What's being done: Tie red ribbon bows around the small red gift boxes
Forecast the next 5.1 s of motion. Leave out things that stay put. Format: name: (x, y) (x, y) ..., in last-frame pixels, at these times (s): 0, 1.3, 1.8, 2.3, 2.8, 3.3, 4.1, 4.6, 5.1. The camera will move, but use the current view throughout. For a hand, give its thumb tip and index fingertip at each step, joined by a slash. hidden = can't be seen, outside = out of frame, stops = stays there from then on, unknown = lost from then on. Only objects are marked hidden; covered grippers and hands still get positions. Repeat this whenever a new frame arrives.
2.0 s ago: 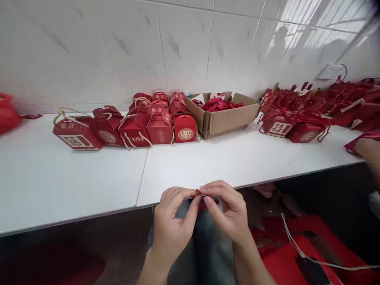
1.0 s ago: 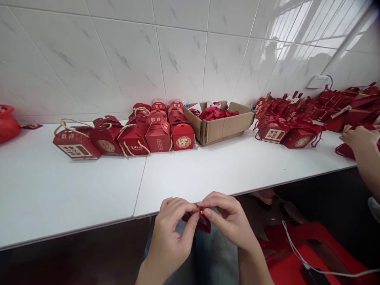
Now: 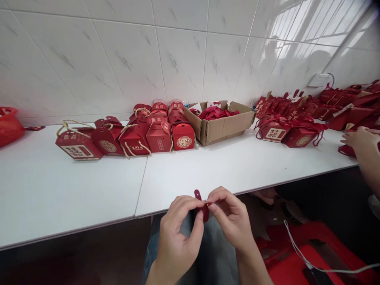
small dark red strap with gold stud: (202, 206) (216, 99) hidden hidden hidden hidden hidden hidden hidden
red gift box with gold rope handles: (79, 144) (79, 144) (79, 144) (77, 144) (78, 144) (108, 149) (177, 160) stops
left hand: (200, 214)/(207, 211) (159, 199)/(166, 187) (131, 178)/(132, 167) (99, 151)/(73, 142) (96, 151)/(58, 147) unknown
right hand: (210, 206)/(208, 206) (220, 102)/(218, 101) (225, 133)/(234, 123) (225, 140)/(235, 129) (227, 140)/(235, 130) (227, 141)/(236, 131) (233, 106)/(233, 99) (214, 116)/(213, 116) (229, 92)/(230, 89)

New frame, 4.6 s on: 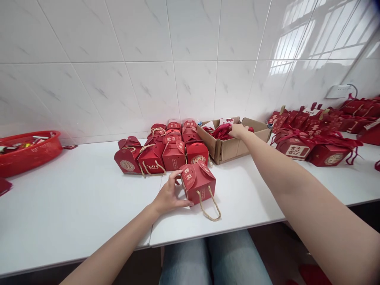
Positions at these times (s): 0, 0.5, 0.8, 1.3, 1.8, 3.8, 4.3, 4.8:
red gift box with gold rope handles: (198, 183) (198, 184) (198, 183) (197, 183) (198, 183) (199, 185) (201, 188) (203, 190)
red satin ribbon: hidden (243, 123) (261, 115) (288, 143) (252, 160) hidden hidden hidden
left hand: (191, 204)/(183, 173) (191, 203)/(183, 172) (191, 202)/(183, 172) (191, 202)/(183, 172) (191, 202)/(183, 172) (192, 208)/(183, 175) (192, 212)/(184, 176) (182, 220)/(179, 187)
right hand: (229, 133)/(228, 133) (244, 112)/(244, 108) (273, 94)/(272, 91) (325, 124)/(319, 114) (267, 181)/(263, 183) unknown

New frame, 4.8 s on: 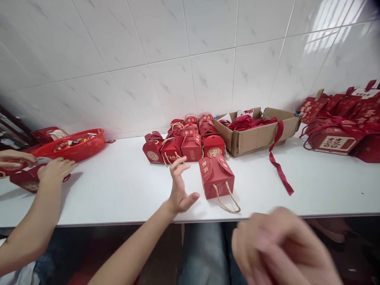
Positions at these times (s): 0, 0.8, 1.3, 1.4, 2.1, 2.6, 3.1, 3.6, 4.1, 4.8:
red gift box with gold rope handles: (217, 177) (217, 177) (217, 177) (220, 175) (223, 176) (224, 177) (224, 178) stops
red satin ribbon: hidden (223, 230) (256, 207) (256, 203) (259, 197) (262, 196) (265, 201) (260, 204) (260, 202) (257, 201)
left hand: (198, 197)/(195, 171) (213, 221)/(211, 238) (209, 172)/(212, 167) (212, 168)/(215, 162) (218, 166)/(221, 161) (222, 169)/(222, 163) (222, 170)/(222, 162) (217, 162)/(224, 164) (219, 165)/(222, 161) (219, 163)/(220, 166)
right hand: (243, 232)/(231, 236) (224, 239)/(226, 238) (244, 154)/(258, 162) (240, 153)/(254, 157) (235, 156)/(246, 160) (239, 156)/(250, 159) (239, 159)/(250, 164) (229, 162)/(238, 166) (239, 158)/(250, 160) (227, 162)/(239, 167)

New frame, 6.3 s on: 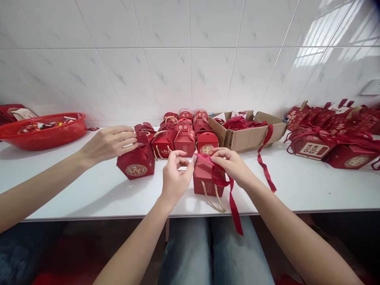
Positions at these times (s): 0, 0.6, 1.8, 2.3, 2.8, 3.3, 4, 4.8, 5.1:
red gift box with gold rope handles: (209, 176) (209, 176) (210, 176) (211, 175) (211, 175) (212, 175) (211, 182) (213, 183) (215, 182)
red satin ribbon: (226, 182) (226, 182) (231, 189) (231, 189) (232, 192) (268, 179) (217, 192) (234, 206) (210, 177)
left hand: (194, 162)/(187, 157) (197, 161)/(187, 156) (197, 152)/(194, 162) (198, 158)/(192, 166) (218, 200)/(215, 204) (199, 175)/(193, 174) (197, 163)/(192, 162) (197, 159)/(196, 167) (171, 149)/(170, 153)
right hand: (212, 157)/(213, 164) (211, 156)/(213, 163) (208, 158)/(207, 163) (222, 156)/(219, 153) (234, 187)/(236, 190) (379, 179)/(367, 173) (204, 161)/(200, 164) (203, 162)/(196, 162) (237, 187)/(232, 186)

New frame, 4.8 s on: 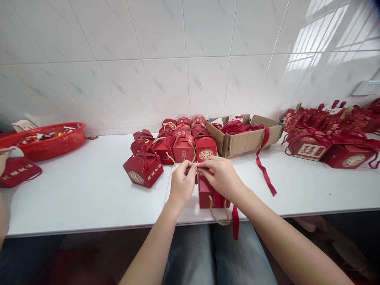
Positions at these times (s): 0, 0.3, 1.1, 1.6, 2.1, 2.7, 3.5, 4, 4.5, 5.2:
red gift box with gold rope handles: (213, 189) (215, 188) (215, 188) (215, 188) (215, 188) (215, 188) (215, 188) (215, 190) (216, 191) (218, 196)
red satin ribbon: (234, 212) (209, 183) (197, 167) (199, 167) (200, 166) (204, 167) (198, 155) (202, 157) (206, 157) (216, 142)
left hand: (196, 165)/(195, 173) (169, 157)/(169, 160) (123, 148)/(124, 154) (130, 136)/(131, 139) (113, 132)/(112, 133) (139, 90)/(139, 94) (199, 90)/(191, 80) (210, 78)/(201, 82) (224, 81)/(213, 86) (233, 82)/(216, 91)
right hand: (202, 168)/(195, 168) (236, 192)/(231, 191) (255, 199)/(243, 197) (254, 192)/(250, 182) (257, 162)/(256, 163) (241, 132)/(237, 136) (236, 108)/(229, 112) (238, 95)/(233, 102) (232, 91)/(228, 101) (216, 96)/(215, 111)

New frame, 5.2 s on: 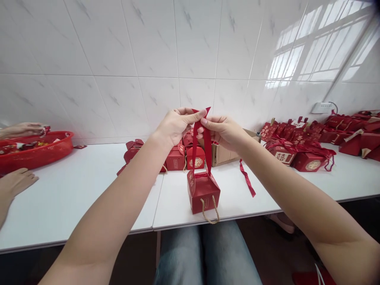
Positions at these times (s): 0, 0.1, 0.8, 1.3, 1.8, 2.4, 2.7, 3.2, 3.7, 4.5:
red satin ribbon: (201, 150) (201, 149) (204, 141) (204, 140) (204, 140) (204, 143) (200, 170) (205, 180) stops
left hand: (211, 110)/(201, 114) (209, 110)/(198, 117) (193, 122)/(196, 128) (203, 120)/(206, 127) (208, 125)/(207, 131) (199, 129)/(199, 136) (165, 162)/(165, 167) (156, 183)/(156, 188) (155, 183)/(155, 182) (201, 183)/(204, 178)
right hand: (200, 118)/(200, 128) (201, 118)/(199, 124) (202, 128)/(199, 133) (208, 128)/(201, 135) (210, 132)/(204, 137) (224, 141)/(218, 144) (244, 160)/(243, 161) (257, 174)/(255, 173) (254, 176)/(252, 174) (209, 188)/(199, 177)

